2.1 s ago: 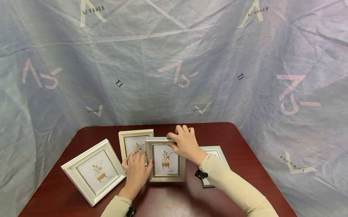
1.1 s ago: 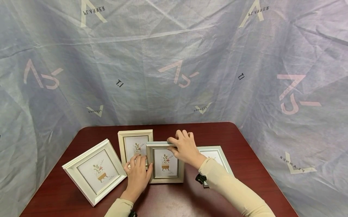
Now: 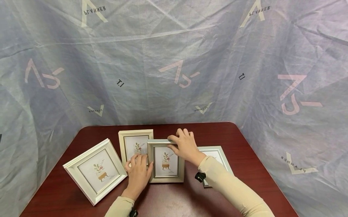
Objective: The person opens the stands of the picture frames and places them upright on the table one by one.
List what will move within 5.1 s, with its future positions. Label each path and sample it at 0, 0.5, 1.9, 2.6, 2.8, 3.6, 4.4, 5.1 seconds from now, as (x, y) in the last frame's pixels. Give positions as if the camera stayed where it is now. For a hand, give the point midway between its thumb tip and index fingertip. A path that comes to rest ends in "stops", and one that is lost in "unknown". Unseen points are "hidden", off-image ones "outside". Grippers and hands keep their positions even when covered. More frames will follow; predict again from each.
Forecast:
left hand: (150, 160) (150, 159) (180, 189) (198, 213) (199, 214) (196, 201) (190, 185) (189, 179)
right hand: (168, 143) (171, 141) (211, 145) (215, 150) (214, 149) (214, 148) (217, 143) (220, 147)

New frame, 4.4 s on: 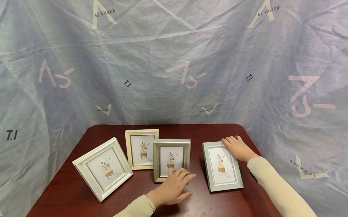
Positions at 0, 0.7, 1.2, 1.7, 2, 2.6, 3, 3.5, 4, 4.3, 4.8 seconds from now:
pale green picture frame: (222, 165) (222, 171) (222, 161) (219, 154) (218, 153) (221, 147) (222, 145) (220, 147) (219, 152) (217, 151) (216, 153)
left hand: (195, 185) (193, 179) (187, 166) (183, 159) (182, 158) (182, 157) (178, 149) (176, 142) (175, 140) (176, 141) (186, 145)
right hand: (223, 145) (226, 149) (228, 137) (225, 133) (225, 133) (225, 132) (227, 131) (230, 131) (229, 137) stops

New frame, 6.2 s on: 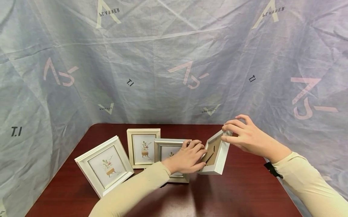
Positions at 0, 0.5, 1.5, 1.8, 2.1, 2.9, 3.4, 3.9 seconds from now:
left hand: (206, 158) (206, 161) (199, 161) (197, 161) (196, 160) (195, 160) (197, 159) (198, 160)

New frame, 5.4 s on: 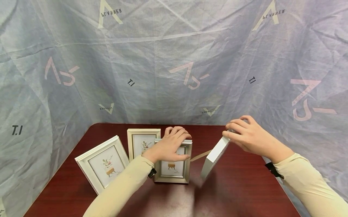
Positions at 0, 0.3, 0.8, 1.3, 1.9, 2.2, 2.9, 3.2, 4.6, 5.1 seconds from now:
pale green picture frame: (216, 156) (218, 155) (220, 153) (221, 151) (223, 146) (223, 145) (224, 145) (222, 145) (218, 147) (218, 148)
left hand: (191, 147) (189, 147) (186, 143) (185, 146) (187, 149) (187, 149) (189, 148) (193, 147) (202, 139) (203, 140)
right hand: (228, 136) (228, 137) (229, 135) (230, 133) (233, 129) (233, 127) (234, 127) (234, 127) (230, 128) (230, 130)

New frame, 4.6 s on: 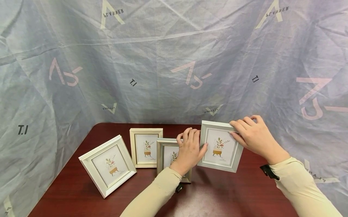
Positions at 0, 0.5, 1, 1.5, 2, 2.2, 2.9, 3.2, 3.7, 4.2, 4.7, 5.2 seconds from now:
pale green picture frame: (220, 146) (221, 148) (221, 151) (224, 156) (232, 160) (233, 164) (233, 170) (232, 172) stops
left hand: (204, 138) (205, 139) (206, 143) (209, 147) (216, 151) (218, 154) (219, 160) (218, 163) (218, 164) (218, 164) (217, 164) (217, 161)
right hand: (232, 128) (233, 129) (233, 134) (237, 140) (245, 145) (246, 148) (247, 155) (246, 158) (245, 160) (244, 158) stops

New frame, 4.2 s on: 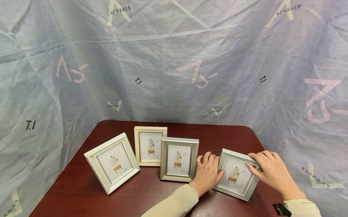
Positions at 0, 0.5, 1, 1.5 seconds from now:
left hand: (222, 165) (222, 165) (221, 162) (217, 159)

